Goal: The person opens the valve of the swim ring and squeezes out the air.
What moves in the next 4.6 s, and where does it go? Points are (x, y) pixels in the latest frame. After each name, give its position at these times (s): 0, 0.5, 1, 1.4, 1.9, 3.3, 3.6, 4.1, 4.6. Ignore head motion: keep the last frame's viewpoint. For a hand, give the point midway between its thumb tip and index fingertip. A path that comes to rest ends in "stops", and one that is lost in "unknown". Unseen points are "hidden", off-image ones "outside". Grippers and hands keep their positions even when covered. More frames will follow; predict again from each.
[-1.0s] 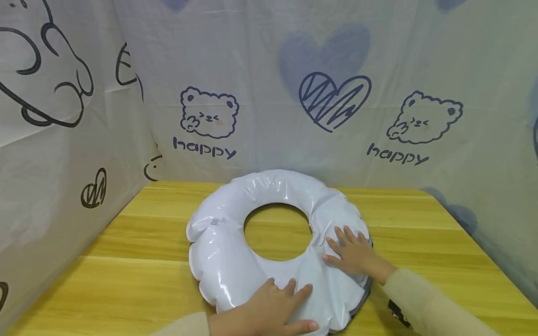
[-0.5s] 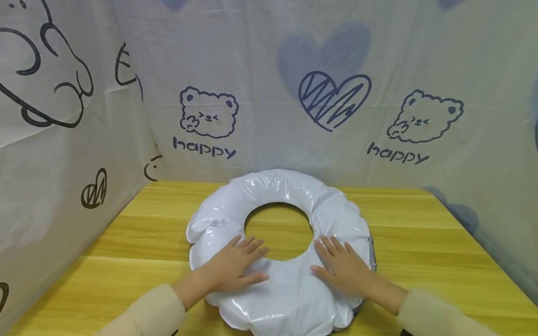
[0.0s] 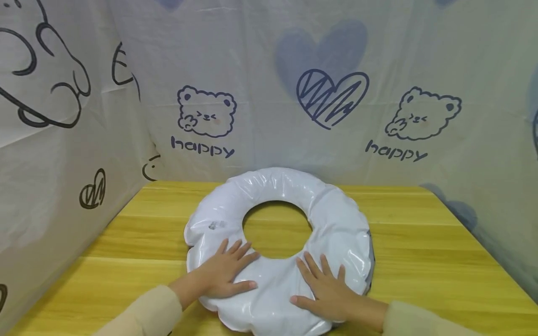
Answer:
left hand: (257, 262) (275, 271) (298, 275) (318, 276) (304, 253) (237, 240) (251, 261) (268, 273) (277, 273)
right hand: (292, 270) (306, 266) (320, 250) (329, 234) (337, 225) (328, 242) (321, 247) (306, 259) (294, 266)

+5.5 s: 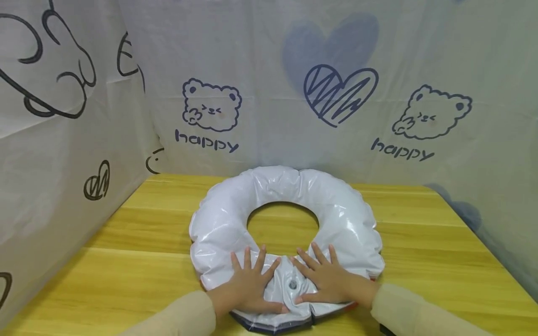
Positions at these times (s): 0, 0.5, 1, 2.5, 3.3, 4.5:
white inflatable swim ring: (286, 247) (286, 248) (286, 247) (284, 235) (285, 243) (285, 244)
left hand: (281, 276) (253, 234) (237, 217) unknown
right hand: (290, 272) (313, 243) (329, 220) (326, 236) (319, 236) (301, 262)

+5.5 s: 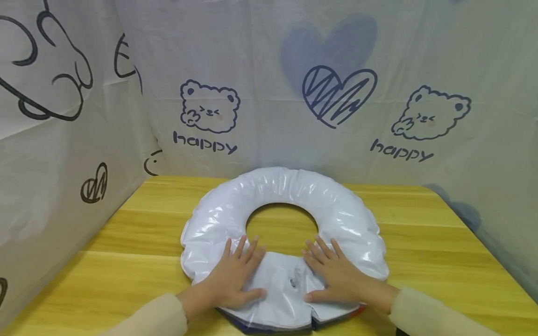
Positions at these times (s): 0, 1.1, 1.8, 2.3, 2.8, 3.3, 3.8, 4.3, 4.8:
white inflatable swim ring: (284, 247) (284, 249) (305, 247) (304, 247) (303, 247) (302, 238) (303, 241) (304, 248) (305, 248)
left hand: (265, 263) (283, 286) (305, 281) (274, 230) (254, 223) (256, 230) (255, 226) (278, 256) unknown
right hand: (299, 268) (288, 280) unknown

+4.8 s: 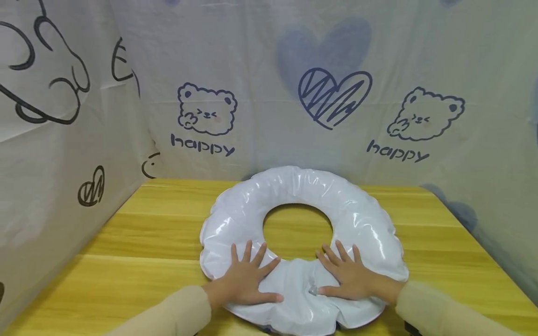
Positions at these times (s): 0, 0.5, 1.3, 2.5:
right hand: (313, 264) (319, 260) (348, 254) (342, 253)

